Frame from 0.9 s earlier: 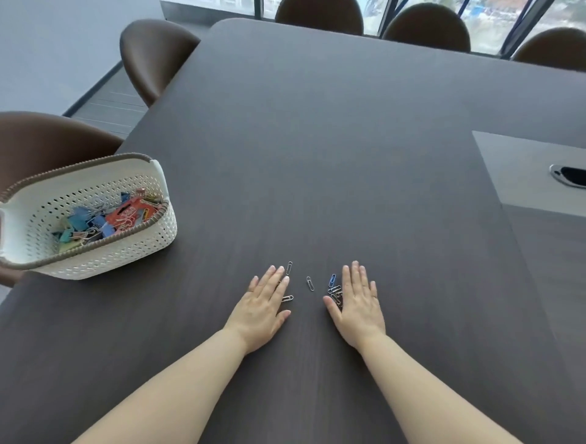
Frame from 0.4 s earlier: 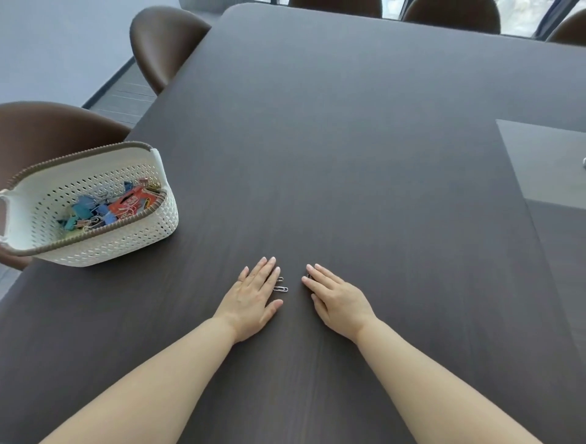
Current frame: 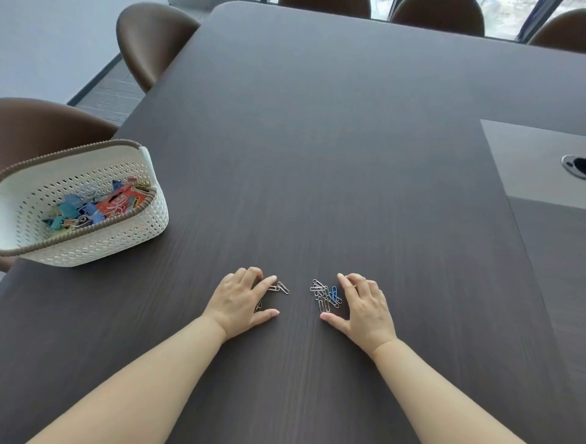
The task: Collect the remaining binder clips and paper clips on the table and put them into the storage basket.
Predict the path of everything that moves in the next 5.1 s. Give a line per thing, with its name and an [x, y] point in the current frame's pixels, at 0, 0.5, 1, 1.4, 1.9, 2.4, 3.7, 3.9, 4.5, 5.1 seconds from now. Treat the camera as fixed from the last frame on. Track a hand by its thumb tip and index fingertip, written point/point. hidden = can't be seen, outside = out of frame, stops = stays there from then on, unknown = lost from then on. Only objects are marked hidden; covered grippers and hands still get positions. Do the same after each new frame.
few silver paper clips: hidden hidden hidden hidden hidden hidden [312, 340] [315, 338] [316, 320] [316, 313]
few silver and dark paper clips: hidden hidden hidden hidden hidden hidden [327, 310] [336, 316] [350, 320] [345, 319]
left hand: [276, 307]/[270, 280] [290, 289]/[270, 292] [281, 284]/[256, 299] [139, 207]/[124, 217] [48, 188]/[57, 184] [179, 257]/[190, 249] [311, 335]/[321, 323] [311, 334]/[311, 328] [303, 332]/[299, 325] [312, 305]/[308, 303]
right hand: [322, 309]/[340, 279] [311, 287]/[322, 290] [313, 272]/[331, 294] [180, 198]/[202, 207] [85, 172]/[90, 174] [273, 238]/[275, 214] [335, 317]/[332, 313] [342, 325]/[345, 325] [353, 326]/[358, 319] [354, 316]/[354, 316]

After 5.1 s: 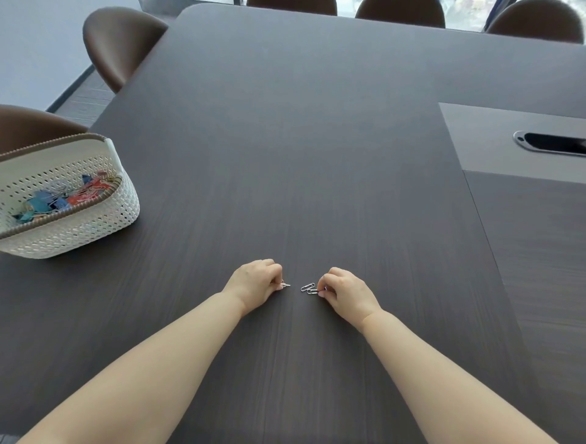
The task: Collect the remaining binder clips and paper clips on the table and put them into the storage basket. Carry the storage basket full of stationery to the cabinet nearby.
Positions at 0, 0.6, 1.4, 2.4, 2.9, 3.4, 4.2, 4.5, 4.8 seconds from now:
white perforated storage basket: [60, 197] [60, 197] [60, 197] [60, 197] [60, 197] [48, 212] outside outside hidden
few silver paper clips: [285, 286] [282, 287] [265, 288] hidden hidden hidden hidden hidden hidden
left hand: [281, 278]/[277, 277] [277, 281]/[277, 281] [260, 285]/[257, 286] outside/[14, 176] outside outside outside unknown
right hand: [320, 286]/[320, 287] [315, 292]/[320, 290] [316, 282]/[311, 285] [63, 171]/[67, 174] [66, 176]/[78, 137] [74, 208]/[105, 151] outside outside unknown

